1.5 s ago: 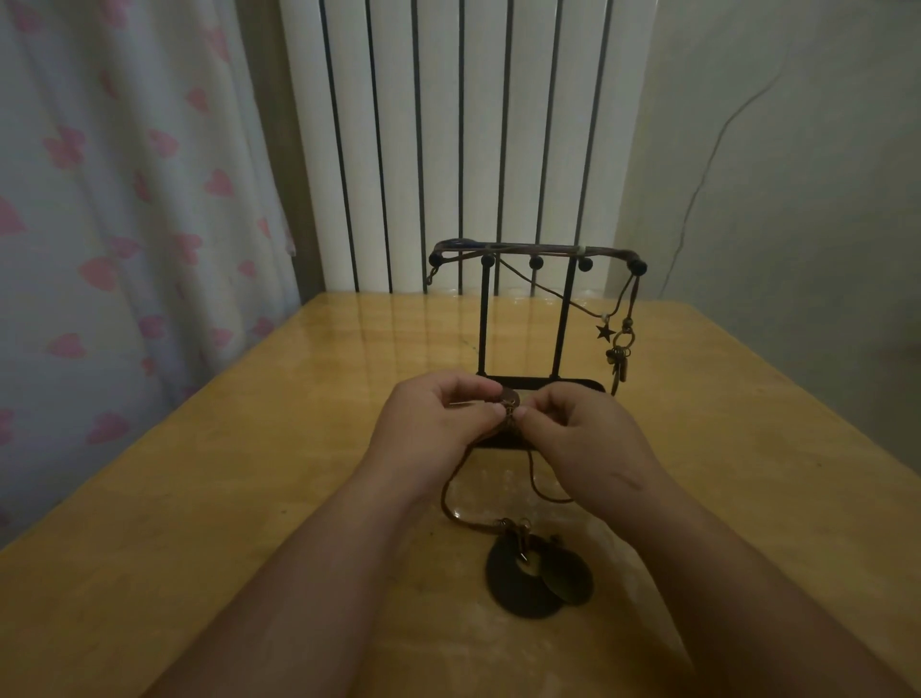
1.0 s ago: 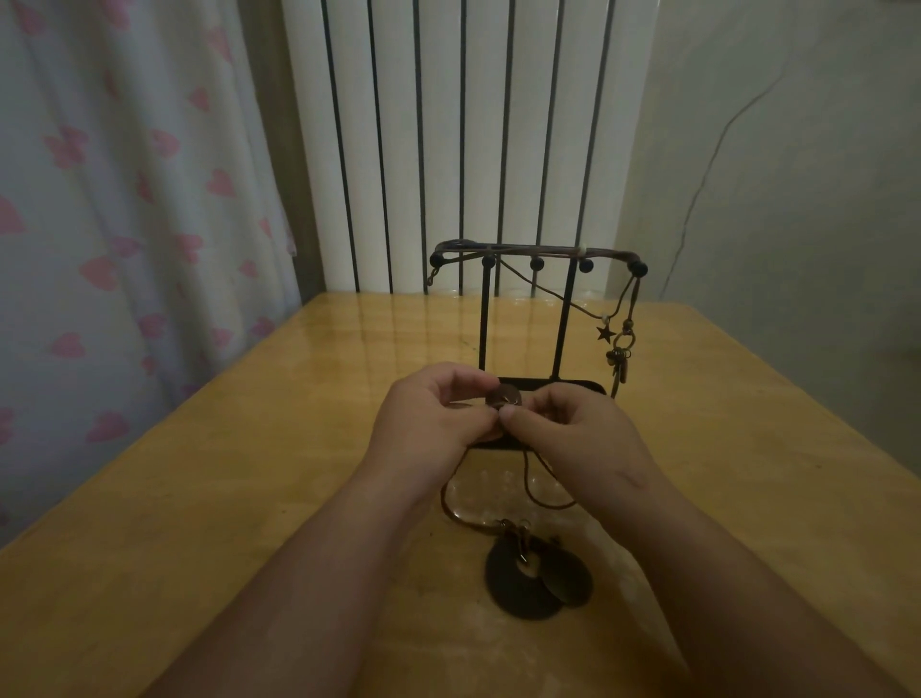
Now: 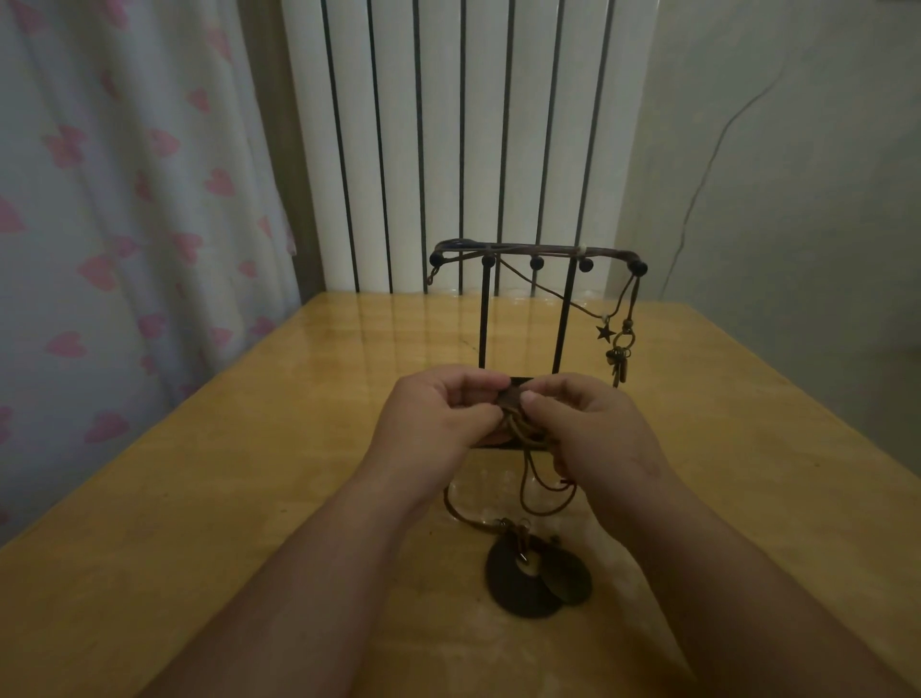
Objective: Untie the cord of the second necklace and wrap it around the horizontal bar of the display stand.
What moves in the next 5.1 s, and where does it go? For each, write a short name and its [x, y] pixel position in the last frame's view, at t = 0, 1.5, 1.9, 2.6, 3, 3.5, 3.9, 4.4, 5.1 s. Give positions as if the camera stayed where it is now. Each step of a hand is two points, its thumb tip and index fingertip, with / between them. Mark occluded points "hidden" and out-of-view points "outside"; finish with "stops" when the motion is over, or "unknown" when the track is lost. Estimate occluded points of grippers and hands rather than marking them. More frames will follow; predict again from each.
left hand: [498, 410]/[510, 378] [490, 400]/[510, 383] [487, 395]/[508, 381] [502, 405]/[534, 387] [500, 409]/[526, 392] [499, 408]/[526, 397] [509, 411]/[534, 391] [493, 399]/[512, 391] [511, 411]/[524, 385]
right hand: [524, 389]/[517, 386] [516, 401]/[501, 390] [520, 400]/[504, 387] [526, 411]/[508, 409] [531, 408]/[510, 410] [519, 407]/[506, 407] [524, 400]/[514, 396] [509, 402]/[500, 396] [523, 400]/[512, 386]

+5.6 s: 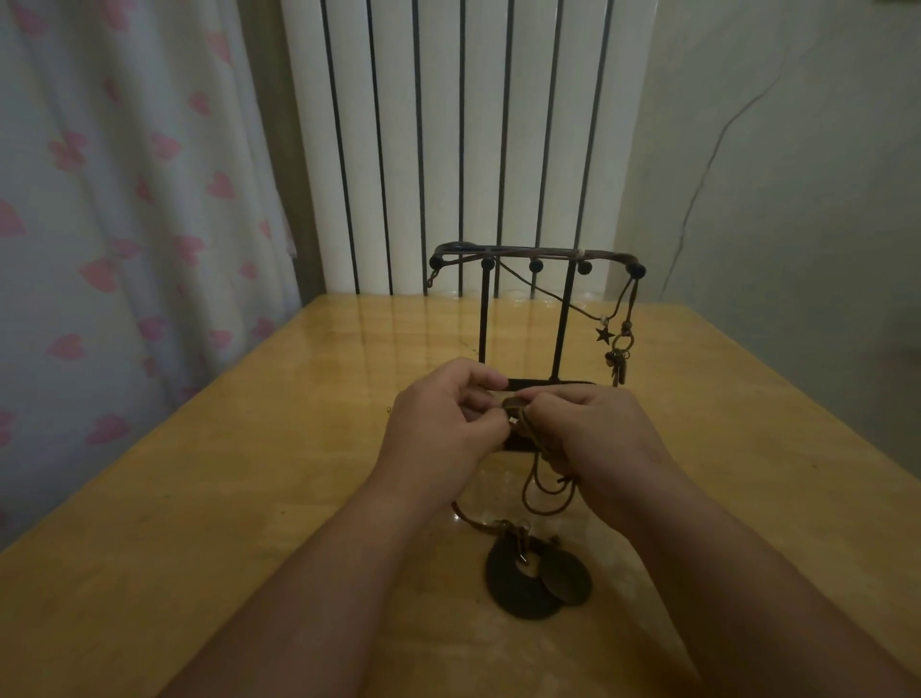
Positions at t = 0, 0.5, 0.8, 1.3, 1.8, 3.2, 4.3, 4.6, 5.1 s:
left hand: [502, 411]/[510, 379] [487, 415]/[504, 410] [489, 411]/[503, 391] [477, 394]/[496, 379] [474, 394]/[493, 359] [489, 393]/[500, 361] [488, 412]/[508, 396] [477, 403]/[495, 388] [488, 425]/[500, 411]
right hand: [521, 405]/[505, 396] [515, 417]/[494, 419] [518, 413]/[495, 420] [543, 391]/[526, 397] [534, 411]/[525, 401] [549, 382]/[539, 370] [516, 409]/[502, 405] [568, 377]/[548, 373] [604, 350]/[584, 345]

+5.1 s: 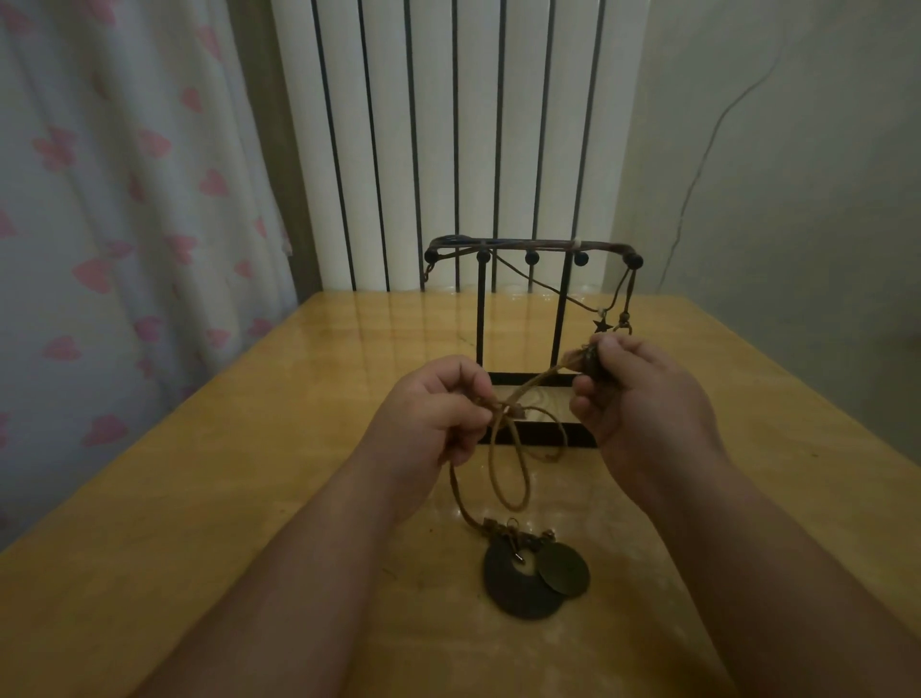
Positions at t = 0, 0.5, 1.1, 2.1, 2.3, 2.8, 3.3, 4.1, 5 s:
left hand: [486, 419]/[497, 404] [493, 409]/[493, 392] [481, 395]/[479, 383] [507, 416]/[503, 378] [497, 391]/[503, 378] [489, 379]/[504, 381] [478, 379]/[493, 374] [483, 379]/[500, 372] [512, 395]/[525, 406]
right hand: [602, 342]/[582, 337] [562, 355]/[537, 368] [512, 389]/[517, 395] [563, 336]/[545, 335] [566, 337]/[549, 321] [491, 405]/[508, 406] [530, 388]/[531, 401] [496, 399]/[508, 393] [549, 369]/[527, 370]

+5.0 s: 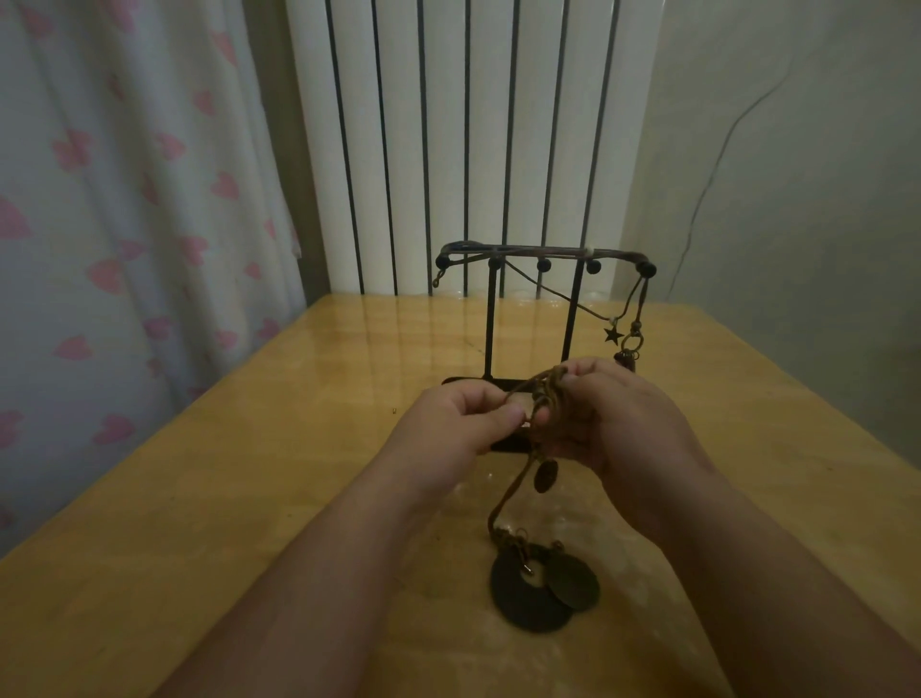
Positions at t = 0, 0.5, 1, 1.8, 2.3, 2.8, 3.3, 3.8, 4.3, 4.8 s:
brown cord necklace with round disc pendants: [524, 550] [525, 552] [592, 534] stops
left hand: [522, 404]/[535, 415] [493, 374]/[501, 379] [454, 340]/[488, 361] [514, 409]/[518, 419] [494, 398]/[505, 405] [498, 385]/[508, 397] [501, 417]/[525, 370] [492, 384]/[505, 383] [472, 367]/[489, 358] [522, 407]/[511, 412]
right hand: [560, 378]/[538, 379] [498, 441]/[519, 376] [549, 388]/[526, 404] [572, 393]/[546, 399] [559, 411]/[535, 401] [540, 420]/[516, 412] [552, 404]/[524, 424] [558, 384]/[531, 418] [544, 399]/[526, 405] [556, 386]/[536, 397]

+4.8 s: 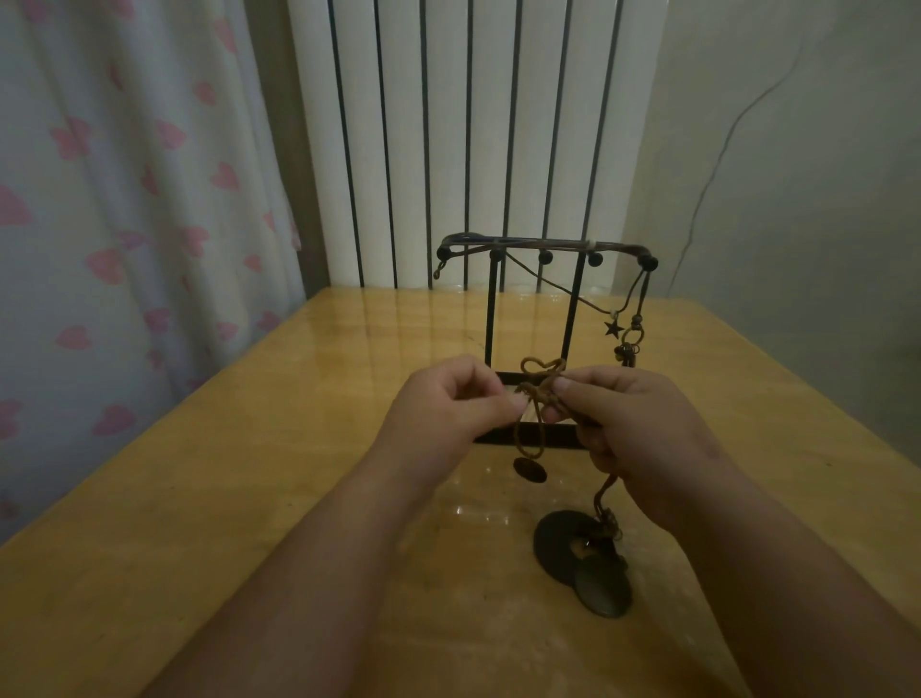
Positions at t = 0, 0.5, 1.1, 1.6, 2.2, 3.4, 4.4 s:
left hand: [523, 399]/[513, 403] [499, 396]/[516, 408] [493, 376]/[505, 383] [509, 382]/[513, 400] [522, 412]/[534, 377] [512, 394]/[524, 416] [518, 394]/[519, 413]
right hand: [558, 378]/[538, 390] [569, 371]/[548, 391] [505, 421]/[536, 361] [543, 388]/[532, 394] [556, 384]/[540, 377] [512, 399]/[525, 386] [546, 384]/[530, 386]

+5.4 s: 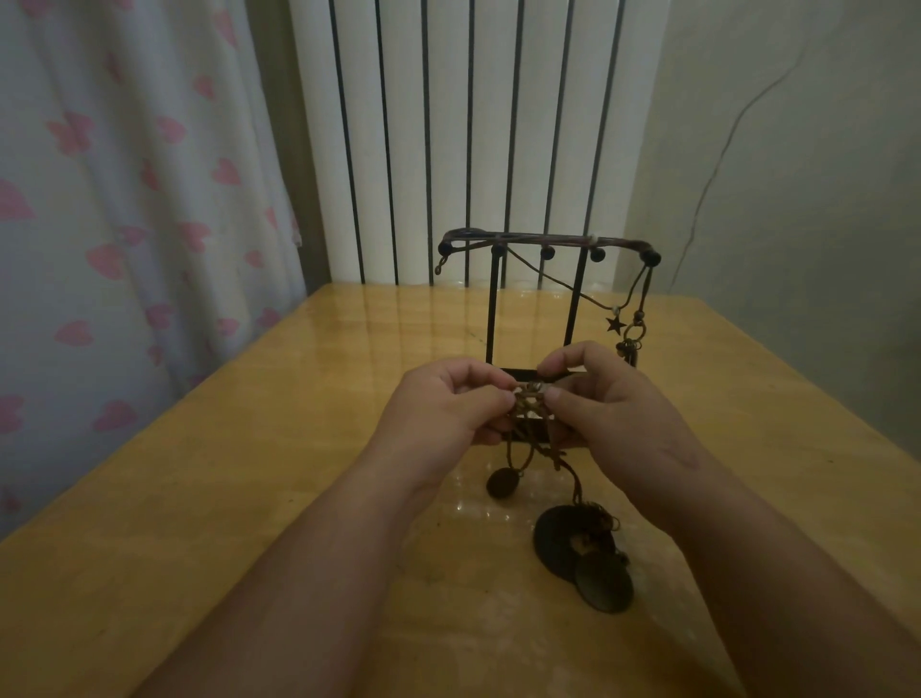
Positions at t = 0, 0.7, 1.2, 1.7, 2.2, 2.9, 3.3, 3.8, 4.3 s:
left hand: [508, 396]/[517, 386] [504, 393]/[506, 364] [480, 379]/[495, 352] [497, 396]/[502, 345] [479, 408]/[497, 356] [500, 397]/[511, 384] [505, 395]/[511, 386] [504, 401]/[512, 362] [518, 411]/[523, 386]
right hand: [546, 382]/[536, 370] [515, 397]/[516, 388] [574, 360]/[562, 359] [557, 379]/[546, 350] [575, 352]/[562, 361] [533, 373]/[534, 363] [509, 393]/[505, 388] [524, 402]/[515, 396] [533, 401]/[516, 391]

